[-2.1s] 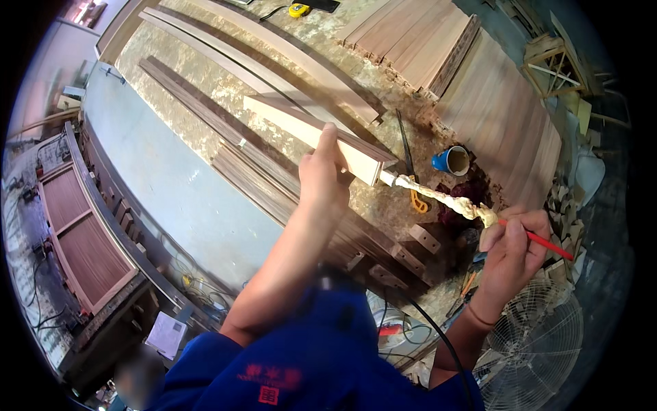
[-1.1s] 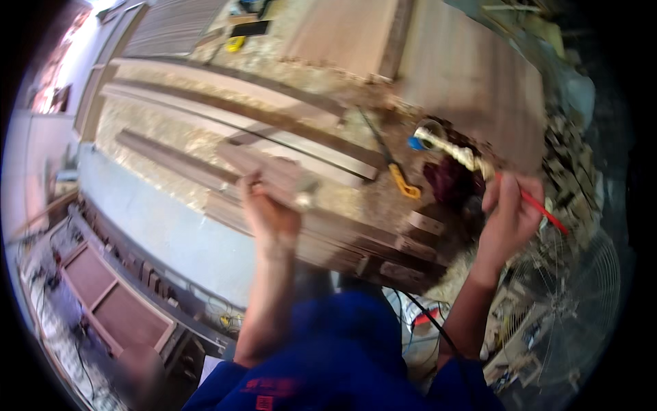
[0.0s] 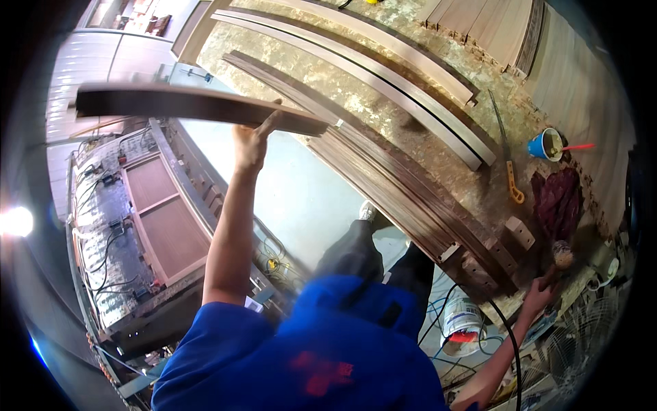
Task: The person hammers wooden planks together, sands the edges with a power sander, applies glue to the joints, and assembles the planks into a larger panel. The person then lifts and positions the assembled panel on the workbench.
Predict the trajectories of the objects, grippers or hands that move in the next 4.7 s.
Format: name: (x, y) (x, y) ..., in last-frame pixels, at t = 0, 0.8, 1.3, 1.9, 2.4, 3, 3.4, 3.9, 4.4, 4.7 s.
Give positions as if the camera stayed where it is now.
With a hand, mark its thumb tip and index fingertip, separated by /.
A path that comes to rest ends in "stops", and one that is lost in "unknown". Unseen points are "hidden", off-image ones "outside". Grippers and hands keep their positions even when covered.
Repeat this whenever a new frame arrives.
short grooved wooden rail: (205, 107) (222, 83) (234, 84) (232, 72) (253, 80) (246, 83) (250, 92) stops
worn mallet: (557, 261) (446, 271) (429, 247) (367, 187) (100, 80) (349, 97) (528, 262) hidden hidden hidden
left hand: (279, 113)/(276, 103) (310, 100)/(309, 94) (330, 122)/(319, 109) (329, 116)/(333, 107) (338, 120)/(338, 108) (326, 118)/(329, 111) (277, 200)/(272, 186) (280, 229)/(278, 220) (226, 140)/(228, 135) (211, 116)/(214, 113)
right hand: (538, 278)/(543, 275) (424, 290)/(429, 291) (404, 268)/(415, 263) (342, 236)/(365, 213) (103, 109)/(113, 71) (374, 175)/(405, 149) (511, 277)/(513, 274) (489, 294)/(489, 295) (289, 127)/(291, 130) (266, 47)/(271, 45)

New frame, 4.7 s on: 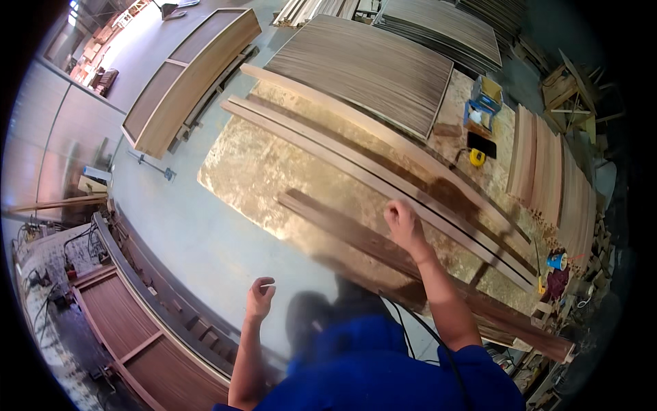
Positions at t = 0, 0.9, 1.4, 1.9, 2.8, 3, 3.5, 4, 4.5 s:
large wood-grain panel: (361, 72) (361, 72) (363, 62) (342, 68) (360, 18) (332, 63) (248, 186) (267, 317) (355, 387)
left hand: (273, 286)/(271, 279) (275, 91)/(279, 83) (273, 54)/(264, 64) (232, 66)/(223, 80) outside/(240, 7) (210, 16)/(213, 25) (139, 129)/(151, 132) (153, 246)/(165, 249) (248, 318)/(252, 323)
right hand: (390, 212)/(393, 207) (437, 138)/(442, 134) (442, 126)/(444, 140) (455, 155)/(456, 162) (483, 44)/(487, 54) (476, 62)/(483, 79) (441, 209)/(440, 206) (459, 340)/(460, 323) (467, 406)/(465, 397)

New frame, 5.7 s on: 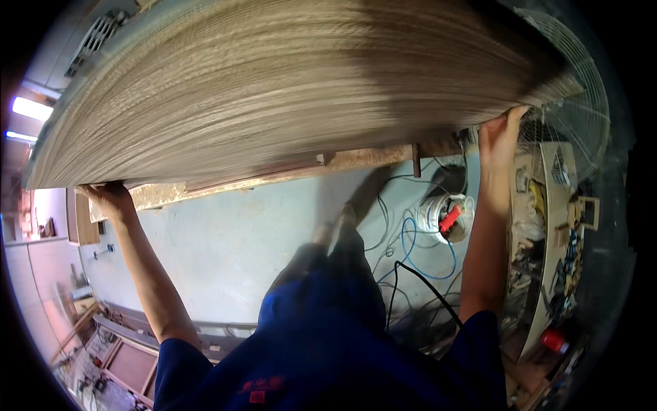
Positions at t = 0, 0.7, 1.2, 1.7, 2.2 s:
large wood-grain panel: (303, 92) (278, 114) (234, 100) (253, 72) (240, 80)
left hand: (75, 187)/(80, 164) (109, 180)/(112, 163) (125, 129)/(143, 125) (246, 138)/(271, 149) (234, 142)/(258, 150)
right hand: (525, 109)/(507, 87) (524, 62)/(519, 36) (371, 7)/outside outside outside

